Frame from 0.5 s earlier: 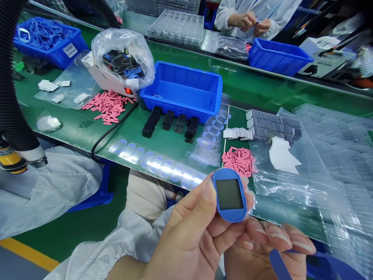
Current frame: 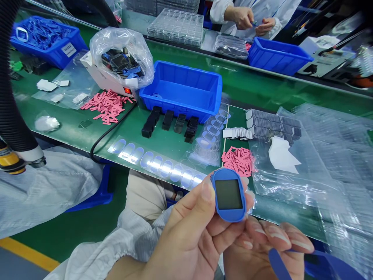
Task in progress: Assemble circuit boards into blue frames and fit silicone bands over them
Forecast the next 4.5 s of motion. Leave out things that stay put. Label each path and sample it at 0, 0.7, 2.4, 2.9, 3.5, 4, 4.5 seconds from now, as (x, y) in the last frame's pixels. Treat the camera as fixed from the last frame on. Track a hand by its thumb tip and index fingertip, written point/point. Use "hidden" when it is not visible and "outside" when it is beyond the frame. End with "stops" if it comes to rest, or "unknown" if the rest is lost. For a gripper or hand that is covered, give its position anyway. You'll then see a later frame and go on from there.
blue plastic frame: (229, 195) (229, 196) (199, 236) (167, 160) (180, 168) (201, 175) (237, 193)
dark glass LCD panel: (229, 194) (229, 195) (199, 237) (167, 161) (180, 168) (201, 175) (237, 193)
left hand: (209, 182)/(234, 178) (207, 183)/(231, 175) (182, 210)/(192, 203) (163, 158)/(169, 154) (171, 163)/(180, 159) (189, 164)/(207, 162) (222, 174)/(243, 175)
right hand: (292, 248)/(301, 247) (298, 253)/(274, 246) (207, 211)/(203, 191) (182, 194)/(182, 184) (206, 193)/(208, 178) (199, 189)/(192, 181) unknown

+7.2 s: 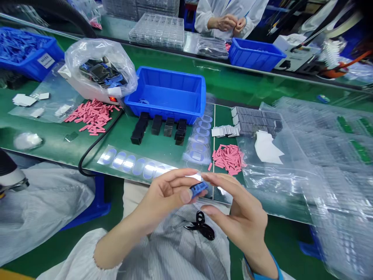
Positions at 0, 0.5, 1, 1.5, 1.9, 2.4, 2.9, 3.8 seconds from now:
blue plastic frame: (199, 188) (212, 196) (214, 195) (226, 192) (219, 179) (205, 174) (196, 169) (196, 169)
dark glass LCD panel: hidden (212, 196) (201, 192) (193, 188) (184, 186) (180, 186) (193, 194) (199, 203)
dark square polarizer film: hidden hidden hidden (185, 192) (176, 193) (173, 192) hidden hidden
small white backing sheet: hidden hidden (211, 194) (197, 183) (187, 179) (182, 177) (188, 184) (196, 218)
left hand: (195, 196)/(198, 174) (202, 185)/(220, 192) (202, 178)/(220, 186) (182, 170)/(206, 171) (174, 174)/(192, 165) (172, 175)/(188, 166) (183, 183)/(203, 184) (190, 196)/(218, 199)
right hand: (202, 207)/(209, 178) (199, 209)/(210, 174) (202, 207)/(214, 174) (213, 203)/(228, 173) (209, 187)/(216, 166) (207, 186)/(214, 164) (194, 203)/(192, 185) (202, 209)/(198, 188)

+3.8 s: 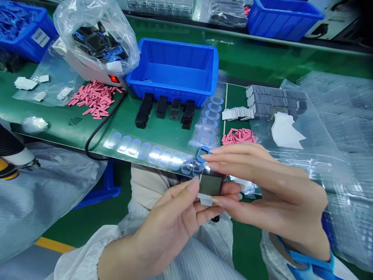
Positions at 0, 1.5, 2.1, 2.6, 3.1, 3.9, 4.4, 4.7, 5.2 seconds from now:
dark glass LCD panel: (210, 184) (209, 178) (232, 176) (237, 179) (232, 174) (246, 192) stops
dark square polarizer film: hidden (199, 171) hidden hidden hidden hidden hidden (232, 176) (232, 176)
small white backing sheet: (206, 200) (239, 198) hidden hidden hidden hidden hidden hidden hidden
white wiping cloth: (286, 131) (286, 131) (282, 130) (281, 132) (276, 142) (255, 184) (248, 192) (282, 128) (257, 155)
left hand: (199, 178)/(233, 181) (196, 171)/(220, 179) (220, 164)/(244, 177) (222, 168)/(245, 177) (218, 165)/(240, 174) (244, 177)/(256, 179) (251, 193)/(255, 182) (234, 180)/(257, 188) (236, 178)/(242, 176)
right hand: (212, 191)/(210, 168) (247, 176)/(249, 147) (291, 129)/(300, 132) (292, 127)/(299, 129) unknown

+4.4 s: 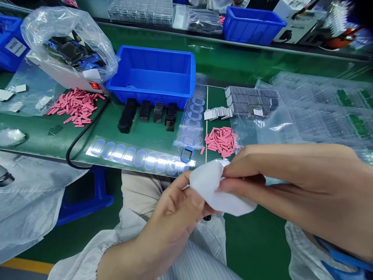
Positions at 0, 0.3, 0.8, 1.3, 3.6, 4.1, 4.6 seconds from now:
dark glass LCD panel: (208, 186) (208, 185) (210, 185) (212, 187) (198, 174) (195, 170) (199, 174)
dark square polarizer film: hidden (197, 173) (198, 173) (201, 175) (193, 165) (190, 161) (188, 165)
white wiping cloth: (217, 187) (244, 127) (224, 153) (215, 172) hidden (215, 162) (232, 145)
left hand: (210, 187)/(216, 177) (197, 177)/(218, 183) (198, 175)/(209, 173) (205, 178)/(207, 174) (194, 170)/(196, 164) (197, 169)/(192, 159) (188, 170)/(201, 170)
right hand: (223, 177)/(232, 185) (243, 142)/(250, 146) (226, 155)/(241, 154) (217, 166)/(222, 167) unknown

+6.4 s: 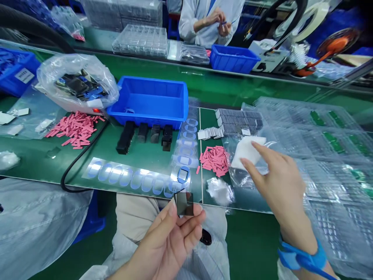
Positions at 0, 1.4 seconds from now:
white wiping cloth: (247, 152) (233, 145)
left hand: (178, 200)/(189, 197) (152, 182)/(155, 177)
right hand: (244, 162)/(252, 148) (175, 203)/(174, 187)

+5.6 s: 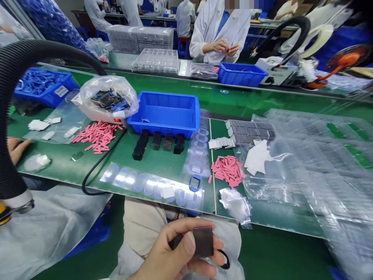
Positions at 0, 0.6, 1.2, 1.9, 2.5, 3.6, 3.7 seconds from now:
dark glass LCD panel: (177, 242) (190, 239) hidden hidden (188, 197) (182, 193) (185, 192)
dark square polarizer film: (203, 241) (219, 238) (224, 239) (222, 236) (190, 218) (181, 218) (185, 216)
left hand: (194, 236)/(208, 226) (218, 241)/(224, 226) (223, 250)/(230, 232) (224, 244)/(227, 222) (179, 189)/(198, 187) (173, 184)/(192, 187) (176, 184)/(194, 188)

